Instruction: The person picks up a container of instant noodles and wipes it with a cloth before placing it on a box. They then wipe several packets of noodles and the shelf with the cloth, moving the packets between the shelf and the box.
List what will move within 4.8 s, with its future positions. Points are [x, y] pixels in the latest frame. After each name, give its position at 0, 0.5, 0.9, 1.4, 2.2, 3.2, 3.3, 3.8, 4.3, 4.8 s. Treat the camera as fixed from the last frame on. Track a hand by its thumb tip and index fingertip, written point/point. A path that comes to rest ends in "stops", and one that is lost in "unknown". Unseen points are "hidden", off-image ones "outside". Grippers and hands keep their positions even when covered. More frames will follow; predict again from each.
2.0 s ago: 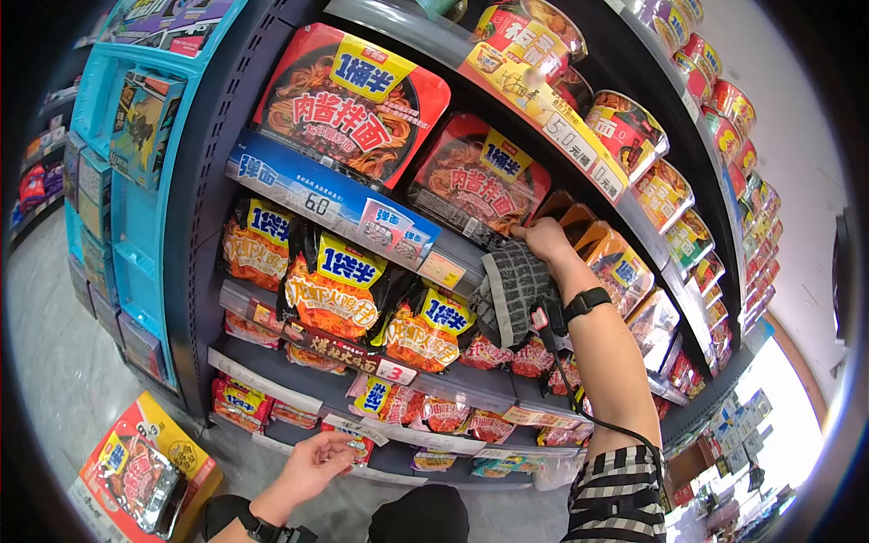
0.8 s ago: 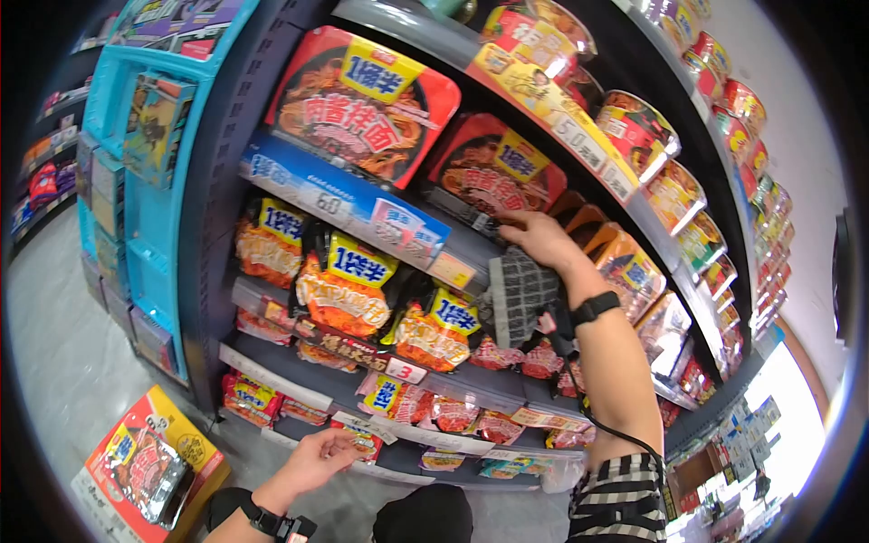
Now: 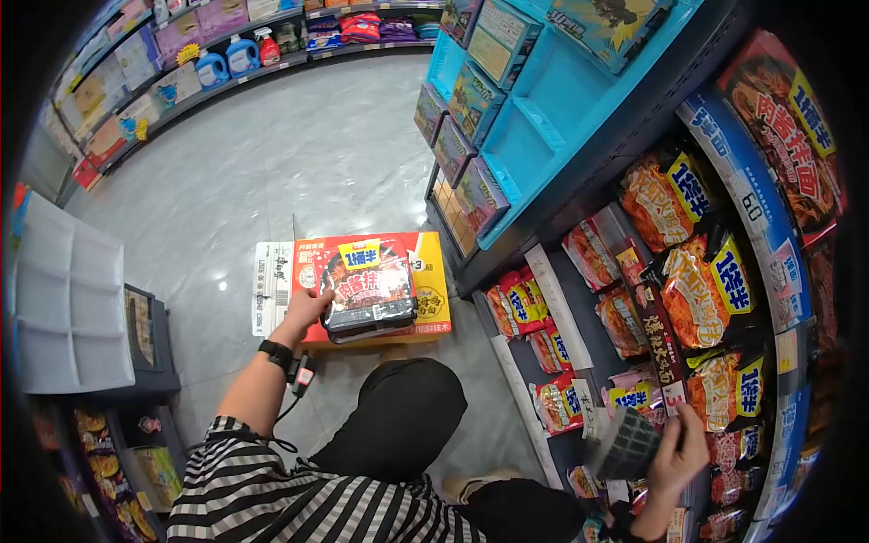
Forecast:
gray checked cloth: [627, 445] [545, 427] [585, 407] [552, 433] [541, 435] [534, 422] [561, 428] [617, 432] [561, 476] [557, 467]
red instant noodle tray: [368, 284] [375, 276] [489, 326] [514, 425] [519, 416] [544, 388] [531, 408] [531, 429] [550, 412] [559, 368]
left hand: [332, 294]/[322, 302] [342, 284]/[338, 281] [454, 335]/[457, 300] [504, 442]/[522, 384] [513, 433]/[526, 368] [517, 361]/[525, 365] [527, 373]/[535, 369] [518, 361]/[526, 373] [527, 376]/[544, 389] [514, 340]/[525, 341]
right hand: [677, 420]/[681, 406] [582, 393]/[581, 390] [640, 394]/[641, 386] [562, 408]/[579, 388] [563, 412]/[581, 398] [522, 439]/[537, 416] [565, 428]/[578, 409] [630, 430]/[620, 406] [525, 453]/[542, 432] [572, 453]/[575, 429]

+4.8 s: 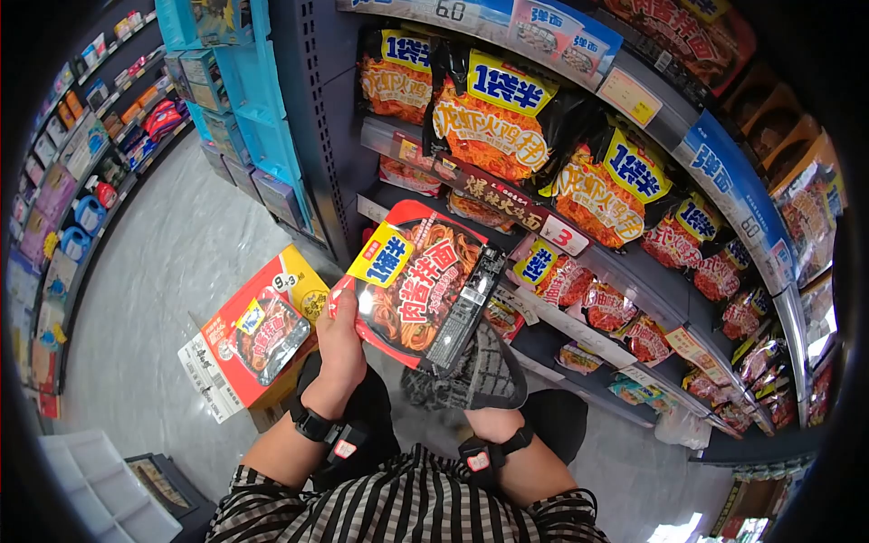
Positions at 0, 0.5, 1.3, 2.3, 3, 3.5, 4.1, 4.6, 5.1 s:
gray checked cloth: [482, 373] [476, 269] [425, 291] [430, 336] [425, 333] [424, 333] [429, 334] [422, 332] [424, 373]
red instant noodle tray: [424, 285] [481, 369] [475, 384] [716, 73] [689, 32] [687, 26] stops
left hand: [343, 291]/[362, 285] [392, 324]/[428, 329] [399, 329]/[424, 338] [405, 303]/[427, 309] [408, 308]/[428, 311] [411, 312]/[429, 311] [416, 312]/[434, 309] [406, 310]/[426, 308] [413, 336]/[425, 307]
right hand: [484, 353]/[477, 328] [499, 321]/[460, 317] [569, 303]/[526, 298] [805, 131]/[773, 120] [749, 56]/[740, 63] [740, 67]/[746, 28] [684, 79]/outside [606, 182]/[597, 102] [435, 325]/[425, 321]

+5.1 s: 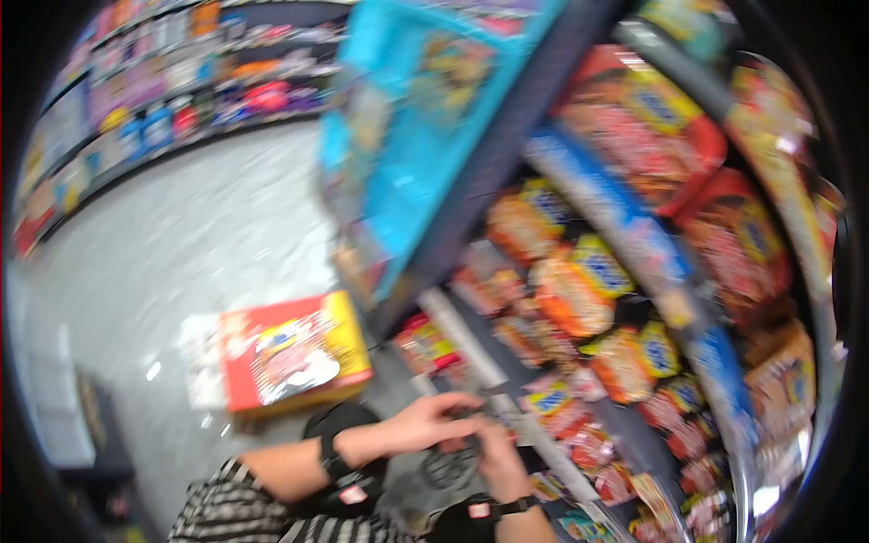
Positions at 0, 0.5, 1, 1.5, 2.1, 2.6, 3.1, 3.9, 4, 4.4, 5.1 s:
gray checked cloth: [455, 455] [462, 430] [465, 426] [487, 416] [488, 419] [464, 406] [456, 418] [496, 407] [473, 410] [488, 399] [500, 436]
red instant noodle tray: [293, 358] [291, 359] [300, 355] [376, 352] [444, 440] [443, 445] [467, 403] [468, 430] [470, 431] [457, 442] [460, 418]
left hand: [475, 424]/[482, 406] [265, 352]/[243, 347] [278, 360]/[275, 360] [350, 371]/[348, 349] [443, 454]/[446, 411] [437, 457]/[442, 411] [432, 412]/[429, 386] [465, 440]/[461, 399] [459, 443]/[457, 408] [453, 451]/[454, 409] [450, 431]/[437, 379]
right hand: [472, 421]/[461, 415] [473, 422]/[477, 406] [470, 423]/[473, 407] [481, 418]/[509, 398] [488, 420]/[521, 395] [470, 418]/[489, 393] [442, 444]/[464, 415] [480, 436]/[500, 412] [460, 442]/[476, 414] [487, 413]/[497, 387] [514, 430]/[515, 422]

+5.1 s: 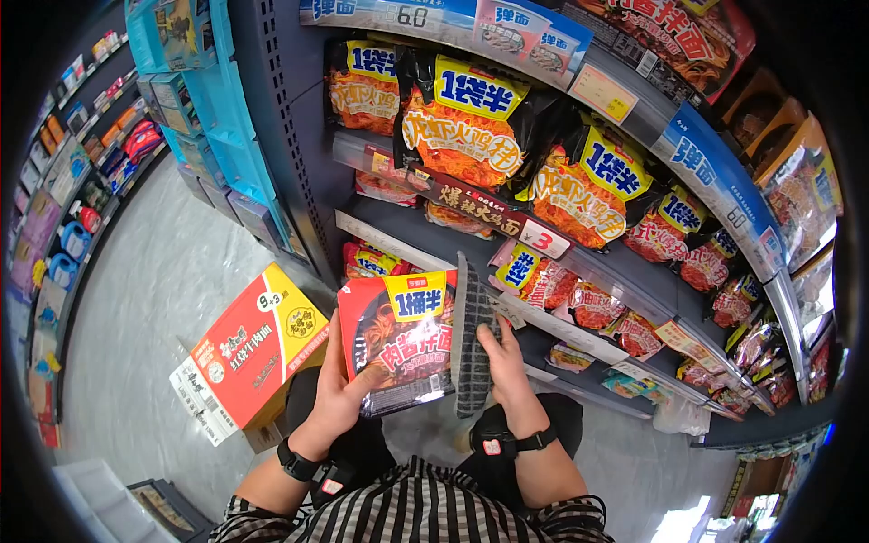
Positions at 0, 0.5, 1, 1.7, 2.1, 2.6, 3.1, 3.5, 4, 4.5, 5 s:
gray checked cloth: [471, 337] [456, 341] [427, 355] [503, 309] [485, 346] [497, 340] [511, 334] [410, 350] [397, 336] [385, 322] [423, 351]
red instant noodle tray: [401, 342] [398, 313] [393, 299] [394, 346] [410, 381] [449, 382] [431, 408] [456, 433] [448, 386] [491, 366] [746, 44]
left hand: [383, 368]/[349, 311] [393, 370]/[381, 336] [356, 338]/[363, 327] [356, 347]/[358, 330] [366, 367]/[372, 347] [390, 350]/[402, 347] [372, 356]/[393, 348] [412, 382]/[431, 382] [389, 351]/[416, 357] [390, 327]/[415, 332] [406, 323]/[417, 329]
right hand: [480, 326]/[486, 312] [460, 335]/[467, 317] [401, 368]/[429, 344] [479, 328]/[511, 296] [483, 333]/[492, 309] [457, 414]/[454, 380] [480, 394]/[476, 349] [451, 397]/[447, 346] [492, 358]/[490, 328] [540, 366]/[539, 337] [805, 122]/[798, 99]

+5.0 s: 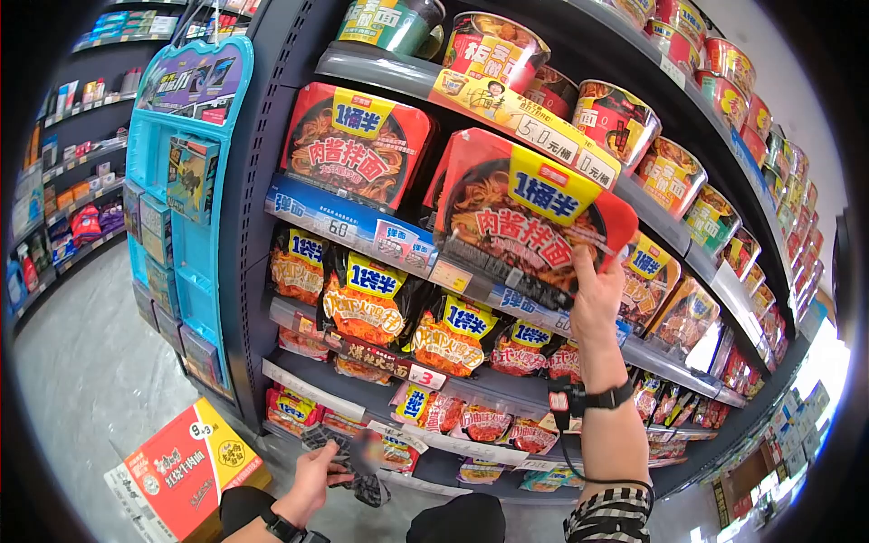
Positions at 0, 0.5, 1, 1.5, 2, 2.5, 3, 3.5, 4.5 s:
gray checked cloth: [348, 464] [348, 459] [353, 458] [357, 459] [354, 460] [354, 477] [371, 450] [366, 445] [361, 446]
red instant noodle tray: [532, 220] [515, 199] [502, 196] [499, 203] stops
left hand: [332, 441]/[340, 450] [336, 441]/[345, 449] [343, 445]/[352, 451] [347, 445]/[356, 452] [338, 442]/[347, 446] [339, 453]/[344, 456] [352, 443]/[344, 431] [362, 442]/[362, 442] [351, 437]/[356, 441]
right hand: [580, 245]/[580, 230] [564, 218]/[564, 208] [550, 209]/[548, 200] [536, 221]/[542, 223] [499, 332]/[514, 303] [354, 481]/[344, 458] [371, 450]/[370, 432] [364, 443]/[365, 431] [361, 440]/[375, 424]

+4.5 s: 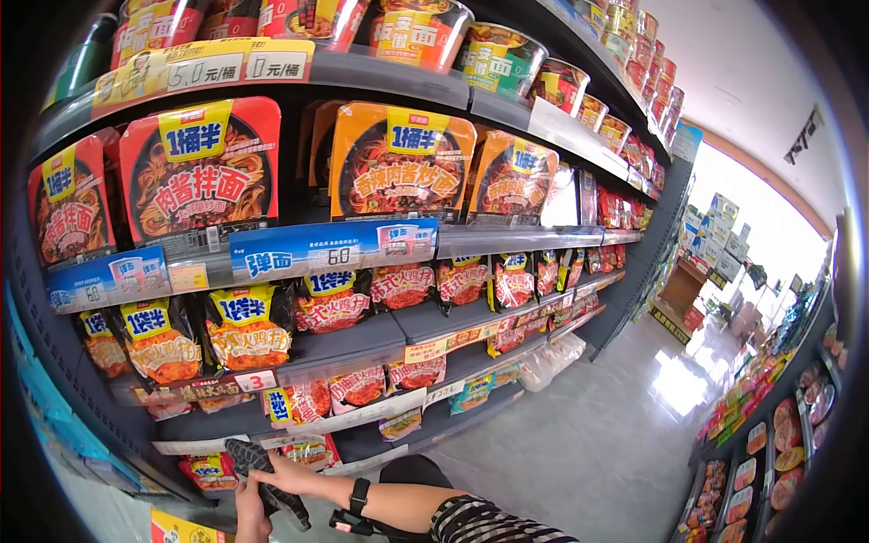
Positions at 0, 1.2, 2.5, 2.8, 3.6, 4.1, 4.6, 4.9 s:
left hand: [248, 472]/[257, 471] [249, 473]/[260, 473] [250, 473]/[258, 473] [257, 475]/[266, 476] [249, 470]/[261, 477] [252, 472]/[262, 476] [257, 472]/[265, 477] [266, 473]/[272, 472]
right hand: [250, 473]/[259, 447] [250, 472]/[263, 454] [249, 472]/[263, 449] [249, 474]/[256, 460] [253, 473]/[255, 461] [251, 473]/[257, 462] [254, 474]/[256, 464] [269, 474]/[266, 465]

